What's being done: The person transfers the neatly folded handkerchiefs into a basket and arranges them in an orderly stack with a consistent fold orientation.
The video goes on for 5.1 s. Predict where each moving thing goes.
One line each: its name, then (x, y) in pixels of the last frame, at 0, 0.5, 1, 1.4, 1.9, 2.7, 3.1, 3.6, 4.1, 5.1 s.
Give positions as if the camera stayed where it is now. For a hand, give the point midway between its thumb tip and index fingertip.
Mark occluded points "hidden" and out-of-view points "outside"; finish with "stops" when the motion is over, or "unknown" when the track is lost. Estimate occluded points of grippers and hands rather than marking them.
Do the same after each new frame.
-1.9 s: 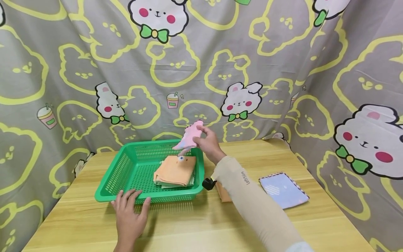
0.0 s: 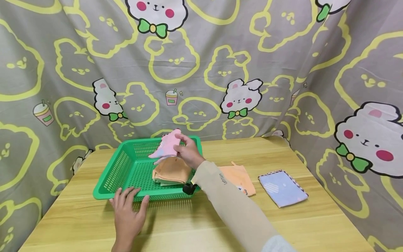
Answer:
pink folded handkerchief with striped trim: (167, 146) (169, 155) (170, 154) (162, 152) (171, 159) (171, 161) (173, 162) (176, 164) stops
right hand: (173, 141) (173, 151) (174, 151) (169, 150) (177, 156) (179, 157) (180, 157) (181, 153) (180, 152) (182, 149)

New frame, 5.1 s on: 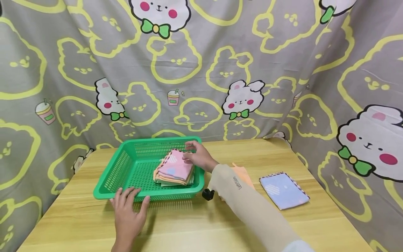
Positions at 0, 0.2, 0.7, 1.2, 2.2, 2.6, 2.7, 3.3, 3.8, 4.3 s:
orange folded handkerchief: (242, 177) (242, 177) (242, 177) (242, 177) (229, 183) (229, 174) (229, 171) (228, 167) stops
right hand: (183, 150) (184, 150) (199, 149) (215, 165) (229, 185) (228, 181) (229, 181) (237, 173) (239, 168) (242, 164)

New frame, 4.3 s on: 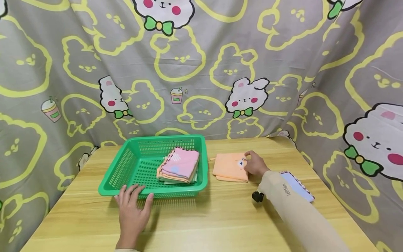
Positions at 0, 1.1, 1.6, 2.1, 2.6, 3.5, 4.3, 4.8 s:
orange folded handkerchief: (230, 167) (229, 166) (228, 166) (229, 162) (230, 159) (230, 153) (227, 148) (225, 146)
right hand: (246, 163) (242, 163) (240, 161) (238, 156) (238, 150) (235, 144) (232, 139) (231, 135)

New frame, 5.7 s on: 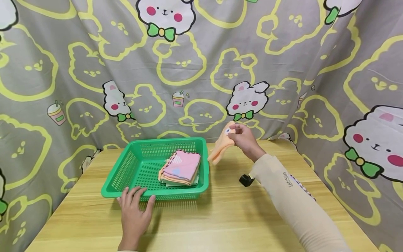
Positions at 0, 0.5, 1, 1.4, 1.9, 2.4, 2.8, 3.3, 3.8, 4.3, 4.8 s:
orange folded handkerchief: (222, 143) (219, 141) (216, 140) (213, 139) (210, 139) (208, 138) (206, 138) (203, 137) (199, 137) (196, 139) (191, 141)
right hand: (229, 132) (225, 130) (221, 128) (219, 128) (216, 126) (213, 127) (210, 126) (206, 125) (203, 127) (199, 128) (197, 131)

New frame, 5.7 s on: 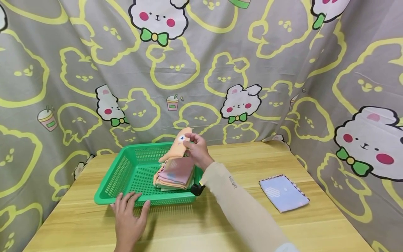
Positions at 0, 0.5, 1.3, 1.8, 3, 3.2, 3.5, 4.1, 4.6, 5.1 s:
orange folded handkerchief: (178, 147) (173, 148) (165, 152) (171, 160) (173, 165) stops
right hand: (183, 139) (179, 142) (174, 147) (176, 153) (184, 161) (183, 165) (183, 169) (184, 158) (191, 153) (215, 151)

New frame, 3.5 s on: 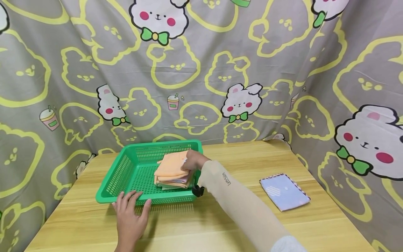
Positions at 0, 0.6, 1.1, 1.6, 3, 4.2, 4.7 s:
blue folded handkerchief with striped trim: (285, 193) (285, 193) (285, 193) (285, 193) (267, 188) (255, 173) (254, 173)
right hand: (184, 168) (184, 157) (192, 152) (215, 150) (263, 177) (259, 167) (265, 174)

